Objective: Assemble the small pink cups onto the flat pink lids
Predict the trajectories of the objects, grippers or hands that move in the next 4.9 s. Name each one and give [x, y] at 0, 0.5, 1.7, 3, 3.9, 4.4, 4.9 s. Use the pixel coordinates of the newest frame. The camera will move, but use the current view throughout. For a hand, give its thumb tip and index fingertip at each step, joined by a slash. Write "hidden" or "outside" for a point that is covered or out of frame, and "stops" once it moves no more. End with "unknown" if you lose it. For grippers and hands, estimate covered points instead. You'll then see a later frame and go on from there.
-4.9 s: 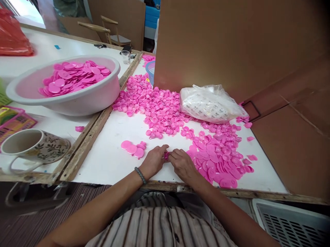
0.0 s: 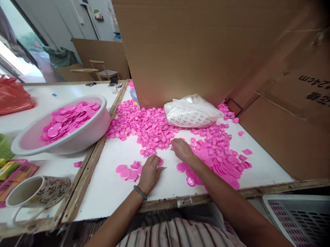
flat pink lid: [160, 163] [162, 163] [162, 163] [161, 164] [164, 170] [163, 173] [156, 175]
small pink cup: [172, 147] [170, 160] [170, 167] [161, 162] [164, 167] [162, 170] [156, 170]
left hand: [162, 167]/[162, 163] [161, 168]/[159, 163] [161, 167]/[159, 163] [161, 167]/[160, 161] [164, 167]/[160, 166] [160, 171]/[157, 167] [153, 171]/[152, 170]
right hand: [173, 148]/[172, 147] [172, 160]/[169, 160] [170, 169]/[168, 169] [164, 163]/[163, 167] [163, 171]/[163, 166] [162, 175]/[164, 174] [157, 177]/[155, 170]

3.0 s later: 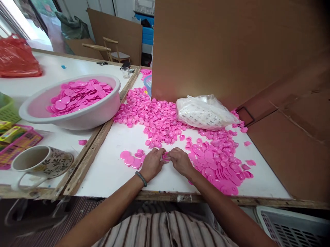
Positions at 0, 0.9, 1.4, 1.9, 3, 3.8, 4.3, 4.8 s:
flat pink lid: [166, 157] [169, 163] [167, 166] [161, 167] [141, 161] stops
small pink cup: [167, 155] [168, 160] [166, 163] [160, 161] hidden hidden hidden hidden
flat pink lid: hidden hidden hidden hidden [187, 162] [162, 162] [161, 162] [159, 163]
small pink cup: hidden hidden hidden hidden hidden [162, 140] [166, 147] [161, 162]
flat pink lid: hidden hidden hidden hidden [196, 157] [170, 156] stops
left hand: [165, 160]/[165, 154] [168, 161]/[164, 158] [164, 164]/[161, 159] [158, 162]/[156, 160] [188, 177]/[188, 171] [161, 160]/[162, 159] [160, 167]/[161, 156] [160, 166]/[161, 153]
right hand: [169, 156]/[167, 160] [168, 164]/[167, 159] [166, 168]/[167, 167] [161, 169]/[160, 162] [197, 151]/[193, 151] [168, 141]/[163, 145] [166, 148]/[167, 152] [166, 163]/[163, 167]

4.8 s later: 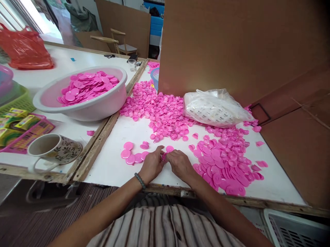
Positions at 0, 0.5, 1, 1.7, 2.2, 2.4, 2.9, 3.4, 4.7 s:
flat pink lid: [164, 158] [170, 164] [171, 165] [172, 167] [170, 166] [161, 154] [157, 151] [154, 149] [154, 149]
small pink cup: [166, 156] [170, 160] [170, 162] [172, 163] [169, 163] [160, 152] [156, 150] [153, 148] [153, 148]
flat pink lid: [170, 149] [170, 149] [170, 149] [170, 149] [170, 149] [170, 149] [170, 149] [170, 149] [187, 157]
small pink cup: hidden hidden hidden hidden hidden hidden [192, 146] [185, 148] [183, 155]
left hand: [164, 160]/[166, 148] [170, 162]/[168, 159] [169, 163]/[166, 158] [176, 166]/[167, 158] [172, 165]/[167, 161] [160, 153]/[158, 151] [156, 148]/[155, 151] [175, 159]/[175, 153] [179, 158]/[178, 156]
right hand: [170, 158]/[168, 162] [174, 156]/[171, 152] [170, 165]/[171, 165] [172, 169]/[172, 166] [172, 166]/[169, 162] [170, 155]/[166, 152] [197, 151]/[191, 151] [186, 150]/[181, 151] [186, 160]/[182, 156]

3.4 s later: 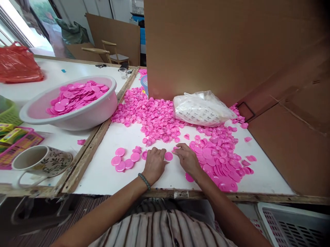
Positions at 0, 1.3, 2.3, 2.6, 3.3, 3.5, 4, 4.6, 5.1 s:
flat pink lid: [169, 156] [175, 158] [167, 162] [169, 164] [170, 166] [155, 155] [148, 157] [140, 160] [140, 160]
small pink cup: [175, 150] [174, 157] [168, 159] [169, 161] [168, 163] hidden hidden hidden hidden
flat pink lid: hidden hidden hidden hidden hidden hidden [177, 151] [174, 154] [172, 156]
small pink cup: hidden hidden hidden hidden hidden hidden hidden [177, 145] [173, 155]
left hand: [167, 161]/[166, 155] [170, 160]/[170, 158] [170, 163]/[163, 156] [169, 163]/[165, 156] [170, 165]/[166, 161] [154, 154]/[151, 152] [144, 154]/[142, 153] [171, 161]/[171, 150] [170, 158]/[171, 148]
right hand: [176, 152]/[173, 153] [177, 161]/[173, 158] [168, 166]/[171, 165] [168, 166]/[171, 164] [169, 169]/[167, 166] [183, 159]/[183, 156] [182, 153]/[175, 151] [179, 146]/[176, 149] [177, 158]/[173, 160]

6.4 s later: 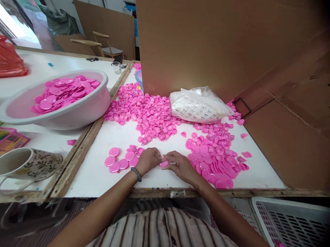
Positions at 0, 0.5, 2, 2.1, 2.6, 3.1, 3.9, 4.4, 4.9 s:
flat pink lid: [164, 164] [164, 165] hidden hidden [137, 162] stops
small pink cup: hidden hidden [171, 150] [174, 145] [190, 156] [181, 154] [166, 156] [166, 155] [161, 158]
flat pink lid: hidden hidden hidden hidden [186, 173] [168, 154] [164, 156] [165, 157] [162, 161]
left hand: [164, 160]/[160, 160] [167, 161]/[158, 160] [145, 161]/[148, 161] [149, 160]/[150, 158] [187, 177]/[189, 169] [166, 156]/[165, 159] [158, 159]/[161, 150] [163, 161]/[164, 151] [161, 158]/[158, 155]
right hand: [164, 165]/[162, 159] [161, 168]/[163, 162] [171, 149]/[169, 145] [173, 147]/[171, 142] [192, 153]/[192, 156] [181, 155]/[181, 159] [169, 157]/[165, 161] [167, 155]/[167, 158] [163, 161]/[159, 159]

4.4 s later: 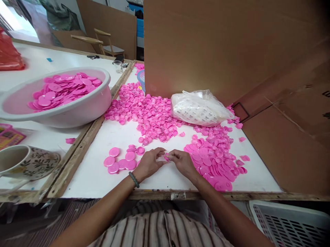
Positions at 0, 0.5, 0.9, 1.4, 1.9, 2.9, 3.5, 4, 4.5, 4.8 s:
small pink cup: [167, 156] [162, 159] [162, 159] [159, 162] [157, 161] hidden hidden hidden hidden hidden
flat pink lid: [166, 158] [163, 162] [163, 161] [159, 165] [157, 164] [134, 169] stops
small pink cup: hidden hidden hidden hidden hidden [174, 142] [164, 152] [170, 153] [162, 154] [162, 155]
left hand: [164, 162]/[166, 152] [162, 158]/[159, 156] [165, 158]/[158, 156] [163, 162]/[155, 155] [155, 159]/[153, 156] [163, 159]/[164, 156] [161, 158]/[162, 148] [162, 157]/[163, 156] [162, 159]/[162, 153] [161, 159]/[162, 153]
right hand: [168, 156]/[168, 159] [164, 162]/[160, 160] [161, 164]/[166, 162] [157, 173]/[163, 166] [159, 165]/[162, 164] [174, 143]/[174, 146] [168, 154]/[164, 157] [172, 153]/[170, 153] [168, 156]/[163, 159] [167, 158]/[163, 161]

